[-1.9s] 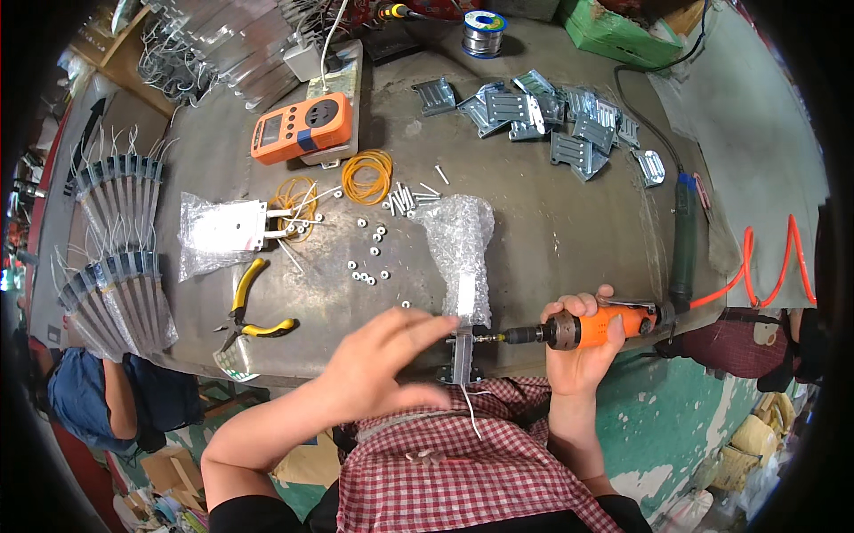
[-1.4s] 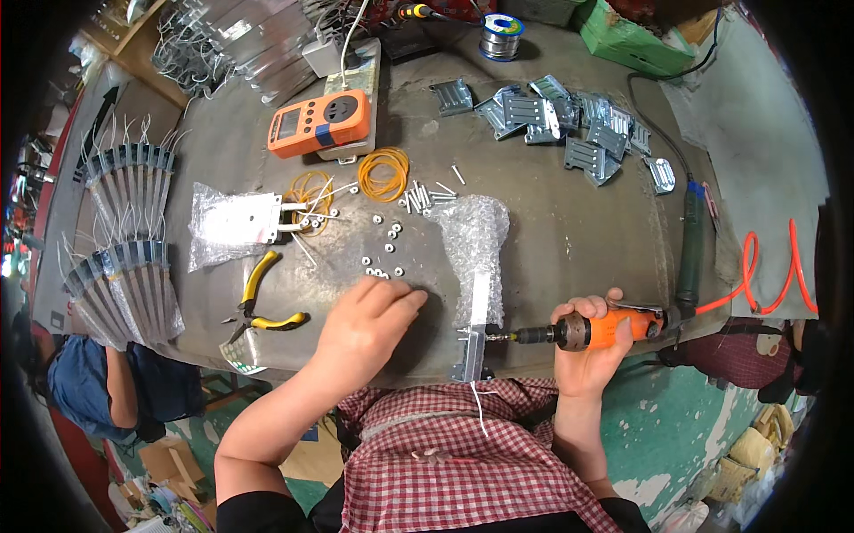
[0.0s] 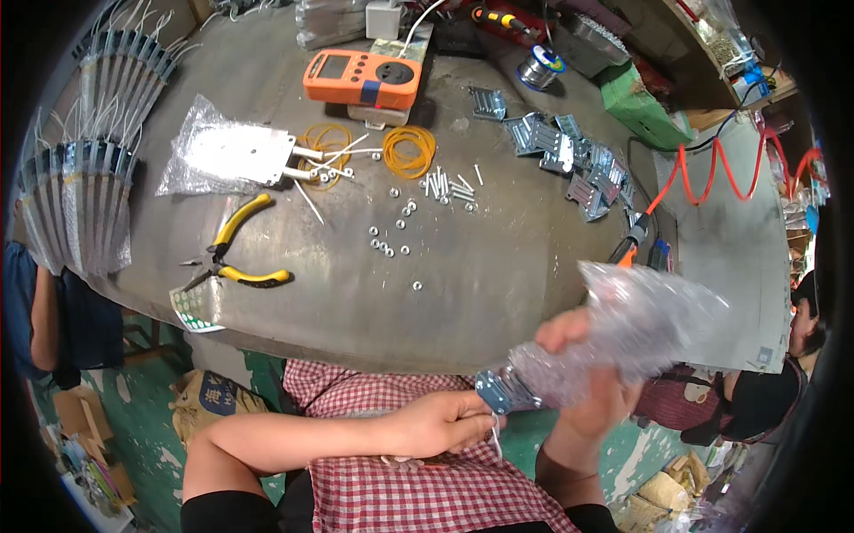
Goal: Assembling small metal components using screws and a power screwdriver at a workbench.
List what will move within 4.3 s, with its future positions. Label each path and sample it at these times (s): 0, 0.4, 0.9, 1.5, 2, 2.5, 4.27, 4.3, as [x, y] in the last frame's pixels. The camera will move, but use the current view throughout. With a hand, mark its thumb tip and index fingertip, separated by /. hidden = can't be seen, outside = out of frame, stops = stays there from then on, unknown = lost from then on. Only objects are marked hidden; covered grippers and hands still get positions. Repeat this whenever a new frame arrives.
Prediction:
orange power screwdriver: [627, 253] [627, 253] [627, 253] [627, 253] [627, 253] [627, 253] [611, 267] [607, 267]
bubble-wrapped heating plate with bracket: [594, 340] [549, 315] [477, 279] [460, 259] [492, 272] [485, 272] [469, 270] [470, 271]
left hand: [491, 423]/[491, 429] [457, 402]/[457, 371] [427, 365]/[420, 353] [415, 347]/[411, 341] [465, 376]/[454, 366] [460, 376]/[447, 366] [448, 380]/[437, 377] [450, 378]/[438, 376]
right hand: [583, 354]/[569, 311] [574, 294]/[530, 270] [550, 350]/[556, 332] [485, 404]/[492, 394] [537, 195]/[535, 183] [528, 193]/[519, 181] [592, 295]/[625, 269] [592, 287]/[627, 260]

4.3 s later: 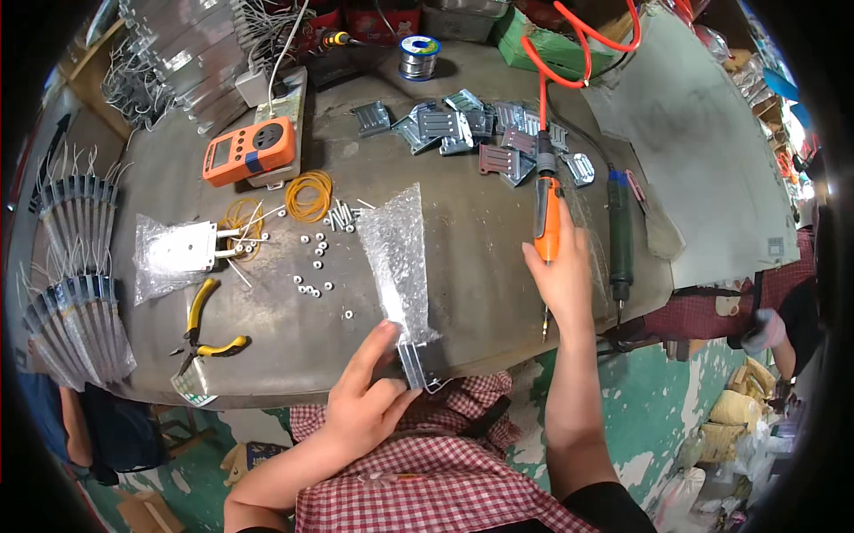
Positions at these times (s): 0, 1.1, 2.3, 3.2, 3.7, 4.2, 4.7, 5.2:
orange power screwdriver: [547, 224] [553, 322] hidden [556, 326] [547, 323] stops
small silver nut: [347, 314] [347, 314] [347, 314] [347, 314] [347, 314] [352, 303] [387, 335] [400, 346]
left hand: [415, 389]/[397, 390] [411, 390]/[392, 390] [412, 391]/[392, 389] [411, 391]/[391, 390] [415, 387]/[400, 386] [349, 331]/[358, 315] [370, 344]/[374, 331] [390, 355]/[390, 345]
right hand: [545, 249]/[570, 207] [583, 312]/[569, 280] unknown

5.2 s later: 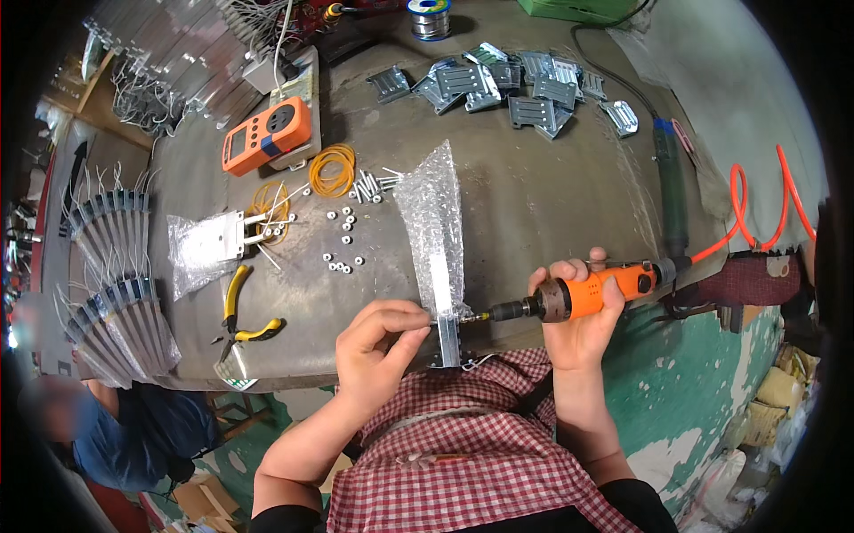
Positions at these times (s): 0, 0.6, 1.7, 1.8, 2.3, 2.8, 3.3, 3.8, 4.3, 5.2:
orange power screwdriver: [591, 293] [594, 298] [623, 186] stops
bubble-wrapped heating plate with bracket: [436, 249] [434, 257] [406, 259] [403, 238] [424, 235] [489, 235] [469, 232] [354, 237] [400, 163] [365, 423]
yellow rubber band: hidden hidden hidden hidden hidden hidden [318, 189] [225, 226] [399, 269] [317, 319]
left hand: [423, 332]/[422, 322] [453, 351]/[421, 324] [407, 306]/[380, 265] [412, 303]/[375, 259] [430, 288]/[433, 254] [352, 219]/[357, 205] [322, 205]/[320, 194] [325, 318]/[316, 242] [256, 364]/[358, 260] [380, 459]/[380, 398]
right hand: [616, 283]/[599, 248] [619, 290]/[600, 258] [616, 224]/[630, 197] [524, 302]/[530, 251] [467, 317]/[488, 236] [549, 281]/[550, 246] [528, 268]/[523, 232] [408, 251]/[401, 223] [449, 252]/[450, 198] [395, 424]/[365, 400]

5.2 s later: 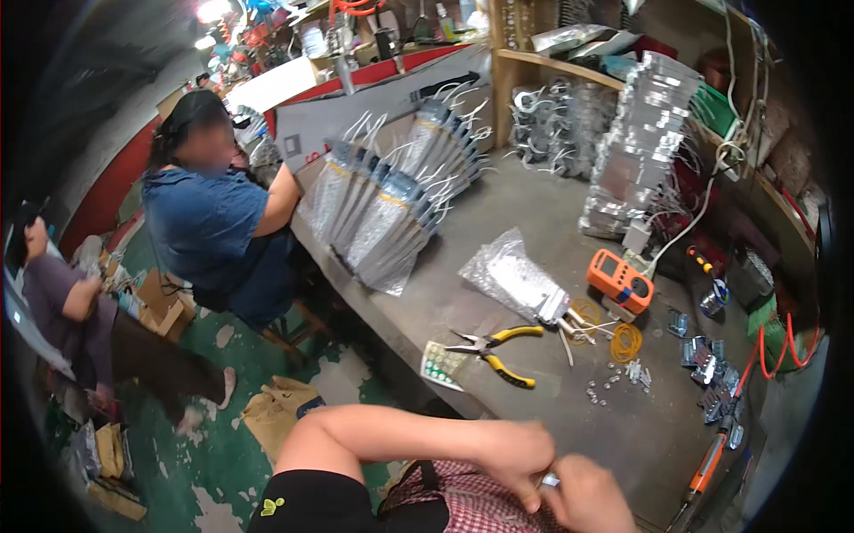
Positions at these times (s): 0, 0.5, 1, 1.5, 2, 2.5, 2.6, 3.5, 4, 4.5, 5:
bubble-wrapped heating plate with bracket: [548, 480] [551, 374] [360, 200] [413, 213] stops
bubble-wrapped heating plate with white wires: [520, 280] [520, 280] [520, 280] [506, 272] [483, 294] [555, 470] [556, 478] [558, 464] [560, 423] [557, 422] [560, 429]
ribbed metal bracket: [678, 324] [678, 324] [678, 324] [678, 324] [671, 317] [614, 448] [607, 439] [599, 434] [583, 393] [580, 388] [583, 397]
yellow rubber band: [590, 406] [553, 397] [358, 190] hidden hidden hidden hidden hidden hidden hidden hidden
long silver screw: hidden hidden hidden hidden hidden hidden hidden hidden [635, 373] [591, 408] [591, 406]
left hand: [511, 507]/[532, 473] [499, 411]/[545, 358] [373, 228]/[339, 200] [517, 309]/[543, 285] [496, 290]/[491, 265] [569, 467]/[572, 465] [573, 474]/[579, 468] [585, 448]/[591, 454] [570, 396]/[574, 414] [565, 390]/[576, 408] [570, 407]/[576, 414]
right hand: [546, 493]/[551, 467] [560, 392]/[565, 378] [612, 392]/[607, 379] [589, 415]/[586, 402] [677, 321]/[683, 319] [621, 448]/[630, 441] [617, 443]/[629, 436] [609, 438]/[619, 430] [636, 384]/[640, 373] [602, 410]/[604, 403] [591, 413]/[604, 404]

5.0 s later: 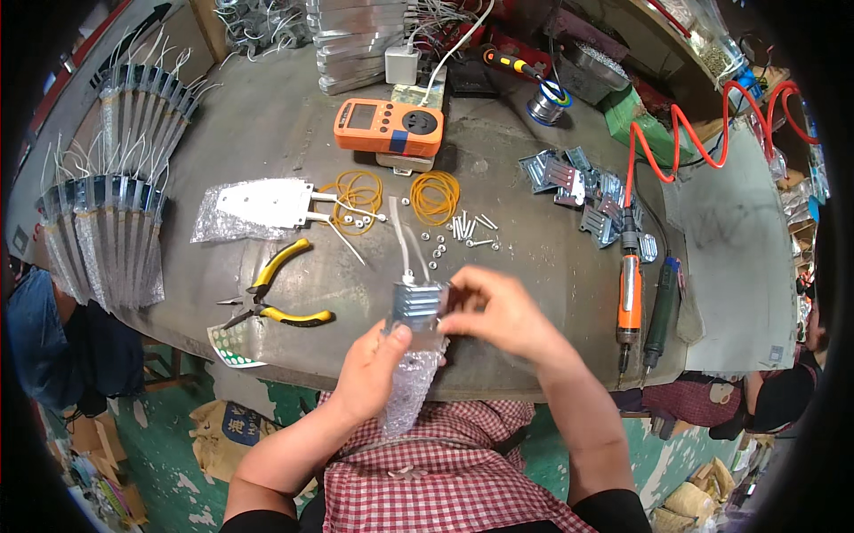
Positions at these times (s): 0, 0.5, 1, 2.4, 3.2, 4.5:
bubble-wrapped heating plate with white wires: [412, 357] [429, 355] [495, 350] [536, 372] [506, 392] [472, 388]
ribbed metal bracket: [419, 306] [436, 294] [501, 280] [517, 331] [504, 334] [476, 335]
left hand: [407, 327]/[428, 322] [420, 315]/[439, 298] [490, 324]/[494, 298] [510, 308]/[512, 301] [505, 316]/[518, 286] [478, 355]/[478, 304]
right hand: [447, 314]/[461, 293] [451, 318]/[453, 303] [493, 329]/[506, 299] [549, 387]/[546, 328] [518, 404]/[517, 342] [459, 416]/[506, 346]

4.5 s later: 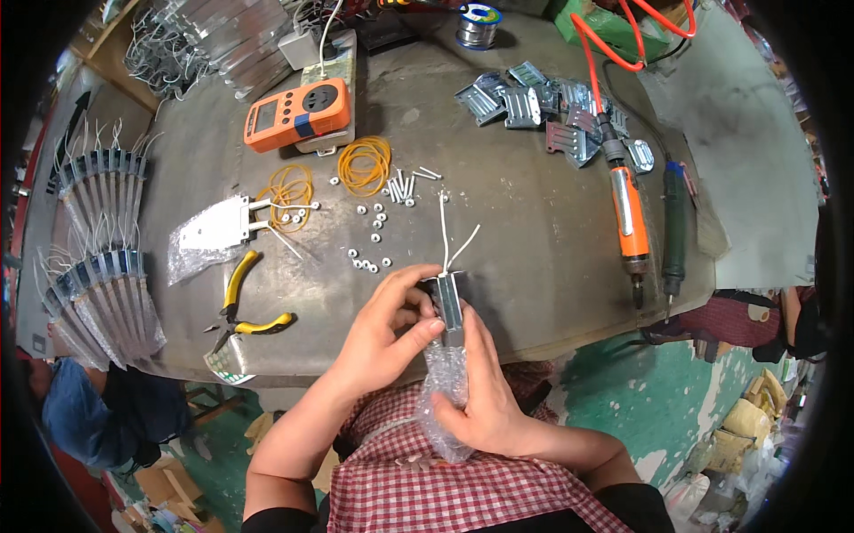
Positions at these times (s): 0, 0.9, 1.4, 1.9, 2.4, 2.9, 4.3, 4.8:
orange power screwdriver: [628, 215] [593, 297] [590, 295] [589, 294] [592, 295] [590, 297] [582, 298] [581, 298]
small silver nut: [352, 252] [352, 252] [352, 252] [352, 252] [352, 252] [345, 253] [429, 327] [432, 325]
left hand: [440, 327]/[431, 269] [437, 326]/[436, 271] [432, 330]/[431, 275] [433, 330]/[430, 272] [431, 329]/[426, 267] [341, 272]/[349, 254] [422, 338]/[419, 323] [426, 334]/[423, 312]
right hand: [439, 394]/[469, 311] [609, 296]/[589, 252] [625, 288]/[606, 256] [625, 295]/[611, 256] [624, 297]/[609, 256] [621, 293]/[603, 259] [606, 297]/[586, 263] [608, 295]/[590, 260]

